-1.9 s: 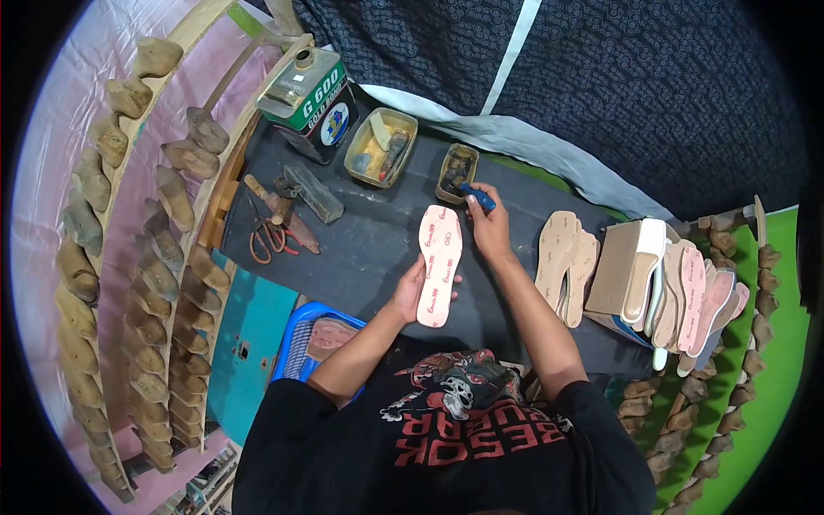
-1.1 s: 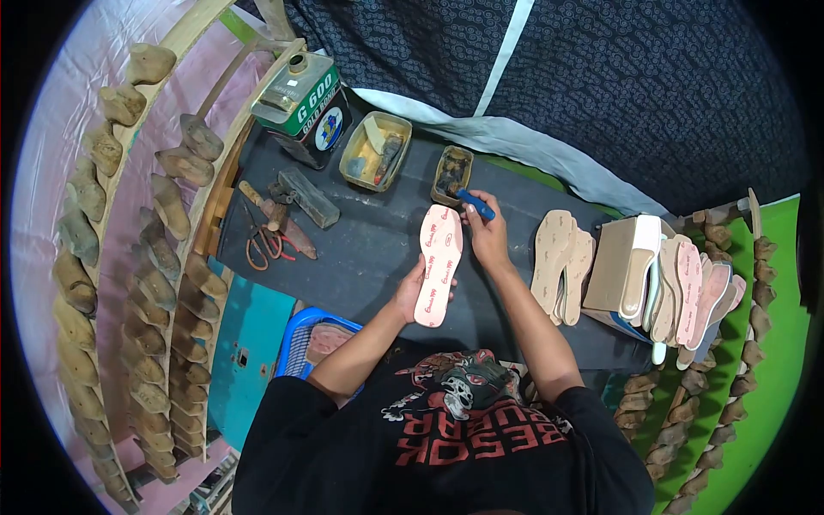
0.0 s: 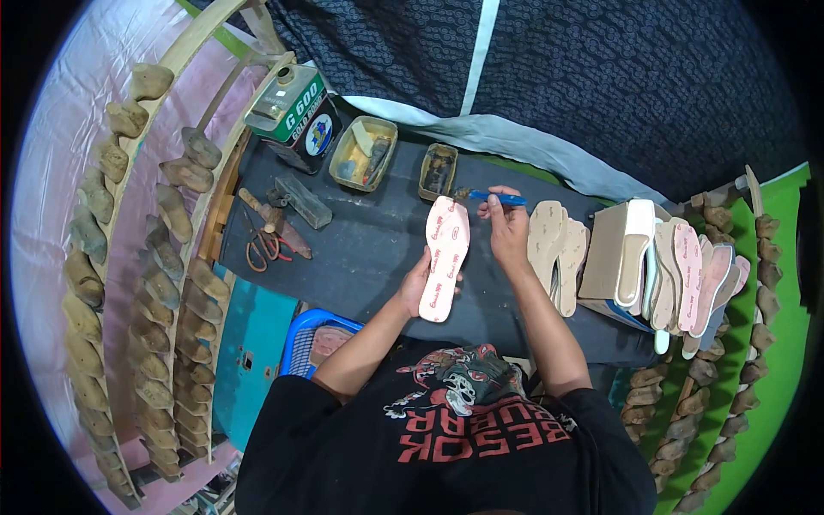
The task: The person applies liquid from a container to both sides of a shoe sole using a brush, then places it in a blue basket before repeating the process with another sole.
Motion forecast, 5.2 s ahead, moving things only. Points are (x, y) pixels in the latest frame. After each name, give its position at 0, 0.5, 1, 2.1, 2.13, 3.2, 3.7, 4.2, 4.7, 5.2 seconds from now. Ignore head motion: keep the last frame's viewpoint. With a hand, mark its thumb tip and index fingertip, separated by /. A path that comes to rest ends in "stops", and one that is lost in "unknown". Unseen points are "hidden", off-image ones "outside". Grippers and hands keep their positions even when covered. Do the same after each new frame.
pale pink insole with red lettering: (444, 259) (471, 254) (473, 257) (480, 264) (482, 264) (487, 255) (485, 255) (483, 256) (471, 259) (433, 274)
blue-handled glue brush: (489, 197) (509, 223) (518, 212) (521, 213) (522, 213) (531, 245) (532, 242) (522, 244) (505, 205) (446, 175)
left hand: (425, 247)/(456, 253) (454, 241)/(482, 255) (454, 246)/(483, 258) (464, 253)/(491, 265) (465, 254)/(491, 265) (471, 245)/(493, 245) (471, 248)/(489, 241) (470, 248)/(486, 241) (456, 252)/(472, 244) (417, 270)/(433, 260)
right hand: (490, 199)/(489, 191) (510, 228)/(509, 215) (515, 217)/(514, 209) (518, 224)/(519, 211) (518, 225)/(518, 212) (529, 253)/(530, 242) (533, 251)/(533, 239) (522, 252)/(522, 240) (507, 212)/(506, 202) (445, 181)/(446, 172)

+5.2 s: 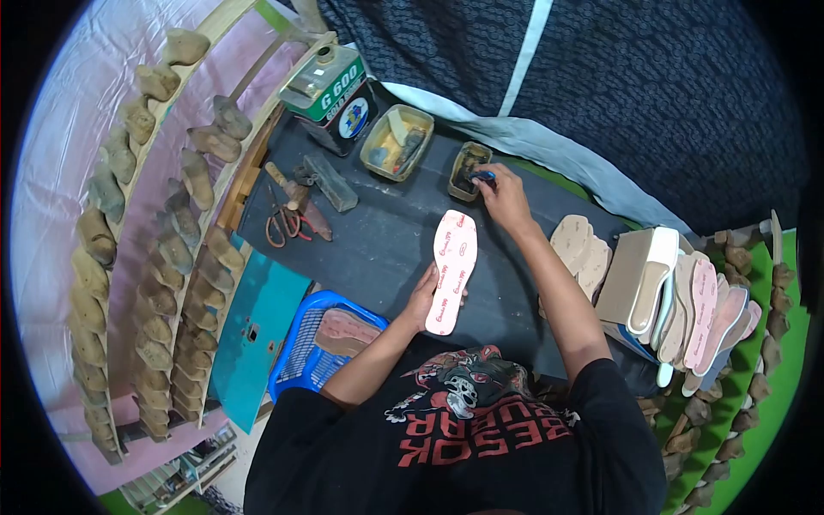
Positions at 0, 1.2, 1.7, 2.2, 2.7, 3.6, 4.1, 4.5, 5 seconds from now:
pale pink insole with red lettering: (452, 273) (476, 234) (484, 236) (491, 242) (494, 250) (496, 254) (509, 265) (523, 270) (523, 276)
blue-handled glue brush: (479, 175) (525, 225) (524, 246) (521, 255) (527, 250) (516, 279) (527, 292) (553, 273) (557, 263)
left hand: (436, 268)/(454, 259) (462, 227)/(480, 221) (470, 228)/(487, 222) (475, 235)/(494, 229) (479, 242)/(497, 235) (482, 249)/(500, 236) (496, 261)/(512, 249) (507, 269)/(524, 252) (511, 275)/(527, 259)
right hand: (477, 181)/(479, 172) (526, 236)/(525, 221) (525, 257)/(525, 241) (519, 264)/(523, 251) (525, 257)/(528, 242) (517, 288)/(517, 272) (528, 303)/(529, 285) (550, 285)/(555, 271) (554, 271)/(559, 261)

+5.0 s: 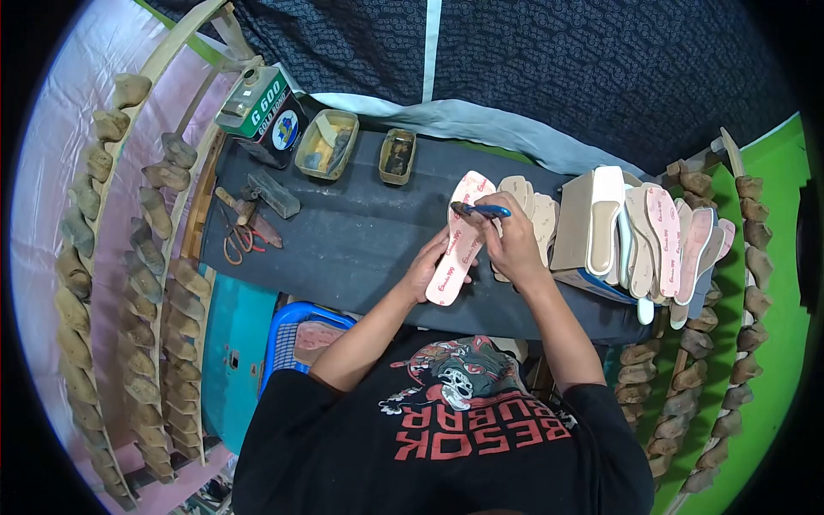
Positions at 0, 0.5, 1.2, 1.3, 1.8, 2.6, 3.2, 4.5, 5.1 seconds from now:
pale pink insole with red lettering: (461, 238) (464, 235) (440, 230) (427, 232) (409, 243) (411, 212) (440, 184) (454, 191) (456, 198)
blue-handled glue brush: (482, 210) (484, 201) (447, 188) (437, 172) (404, 154) (432, 153) (460, 187) (469, 225) (491, 208)
left hand: (447, 238)/(463, 221) (448, 233)/(465, 217) (424, 226)/(441, 216) (412, 225)/(432, 218) (393, 239)/(412, 229) (394, 210)/(414, 204) (421, 184)/(443, 177) (438, 192)/(455, 181) (441, 200)/(454, 186)
right hand: (481, 219)/(482, 207) (482, 208)/(485, 198) (447, 191)/(448, 183) (431, 175)/(435, 171) (398, 157)/(407, 158) (429, 159)/(429, 153) (456, 197)/(455, 187) (467, 231)/(467, 220) (489, 215)/(493, 205)

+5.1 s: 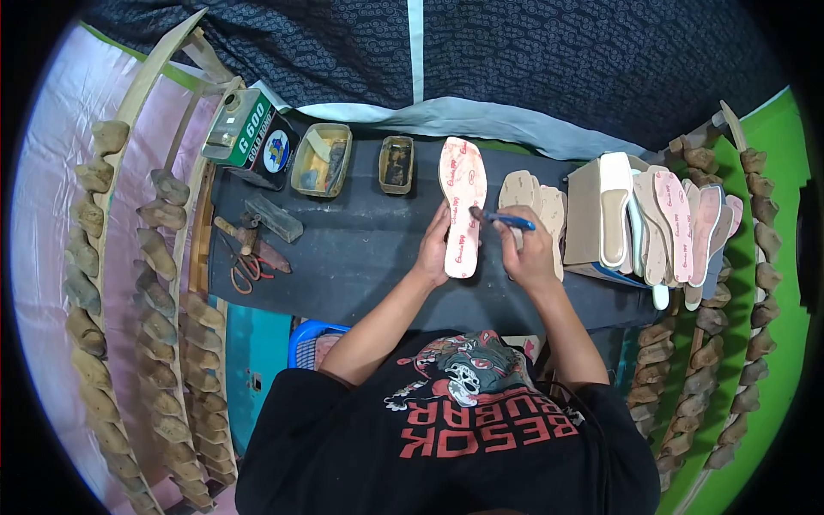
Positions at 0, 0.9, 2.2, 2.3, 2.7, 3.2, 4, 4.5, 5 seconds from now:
pale pink insole with red lettering: (463, 206) (470, 210) (481, 210) (483, 214) (482, 212) (484, 214) (477, 205) (474, 202) (463, 202)
blue-handled glue brush: (502, 219) (511, 226) (521, 233) (528, 222) (535, 228) (537, 227) (516, 249) (523, 249) (508, 253)
left hand: (448, 211)/(460, 193) (455, 212)/(466, 195) (461, 213)/(475, 197) (468, 219)/(480, 202) (464, 215)/(478, 198) (466, 217)/(478, 200) (457, 208)/(468, 191) (456, 204)/(470, 188) (446, 205)/(459, 187)
right hand: (501, 225)/(504, 215) (503, 229)/(512, 220) (511, 232)/(519, 223) (519, 220)/(528, 212) (526, 225)/(535, 219) (525, 225)/(535, 218) (507, 244)/(514, 239) (515, 243)/(521, 237) (499, 253)/(505, 244)

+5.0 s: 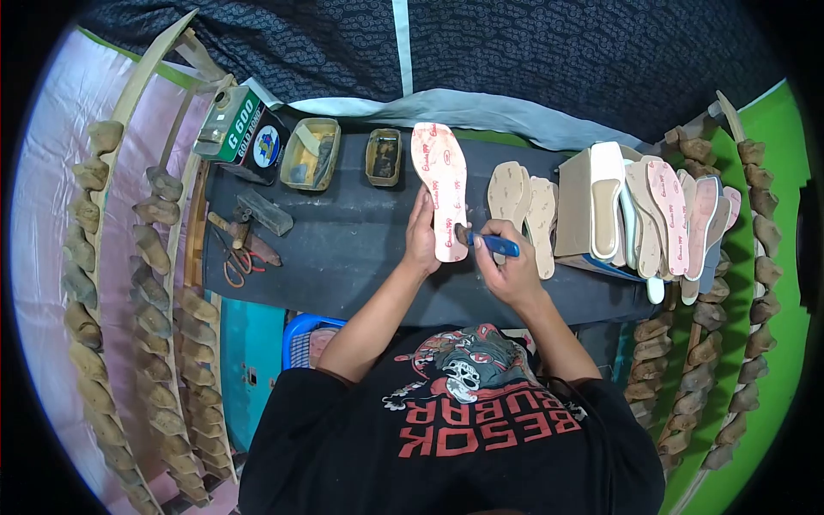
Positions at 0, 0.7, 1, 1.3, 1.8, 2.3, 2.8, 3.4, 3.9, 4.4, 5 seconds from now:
pale pink insole with red lettering: (445, 192) (424, 199) (387, 225) (369, 231) (358, 228) (363, 184) (405, 170) (415, 172) (436, 178) (429, 176) (424, 166)
blue-handled glue brush: (489, 242) (480, 204) (448, 176) (402, 163) (393, 160) (413, 189) (435, 208) (463, 211) (469, 205) (462, 204) (456, 215)
left hand: (428, 195)/(443, 177) (405, 205)/(418, 186) (367, 230)/(382, 210) (352, 238)/(365, 219) (342, 233)/(354, 216) (346, 189)/(363, 173) (389, 177)/(406, 162) (397, 179)/(421, 168) (419, 186)/(436, 167) (416, 182)/(428, 163) (409, 171)/(426, 156)
right hand: (479, 242)/(486, 233) (469, 206)/(477, 198) (440, 179)/(446, 171) (397, 166)/(401, 161) (387, 162)/(392, 157) (409, 189)/(408, 187) (428, 209)/(432, 203) (453, 213)/(457, 209) (459, 205)/(463, 197) (451, 205)/(455, 200) (447, 213)/(451, 208)

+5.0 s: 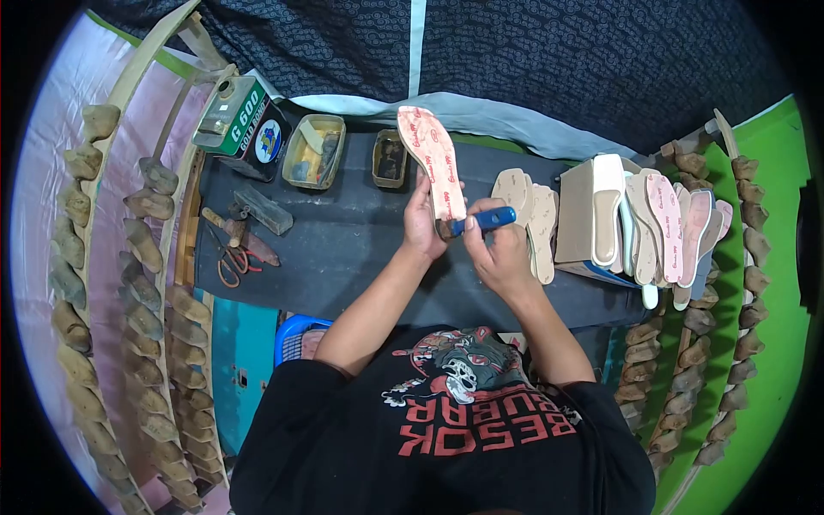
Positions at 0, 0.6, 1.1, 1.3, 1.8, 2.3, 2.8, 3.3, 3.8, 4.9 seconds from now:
pale pink insole with red lettering: (439, 170) (441, 168) (428, 171) (429, 169) (417, 169) (440, 168) (454, 169) (464, 168) (463, 171) (364, 191)
blue-handled glue brush: (478, 221) (488, 214) (496, 220) (500, 219) (493, 228) (497, 206) (510, 197) (521, 198) (526, 205) (425, 181)
left hand: (424, 175)/(441, 161) (429, 176)/(438, 156) (414, 180)/(423, 159) (412, 177)/(425, 159) (399, 176)/(411, 159) (426, 179)/(435, 157) (439, 180)/(449, 157) (448, 179)/(459, 158) (446, 180)/(457, 159) (348, 205)/(361, 182)
right hand: (469, 219)/(472, 214) (476, 213)/(481, 206) (485, 218)/(490, 213) (489, 216)/(493, 211) (482, 224)/(487, 218) (485, 207)/(491, 198) (499, 196)/(503, 191) (514, 195)/(518, 190) (518, 201)/(521, 196) (425, 187)/(425, 171)

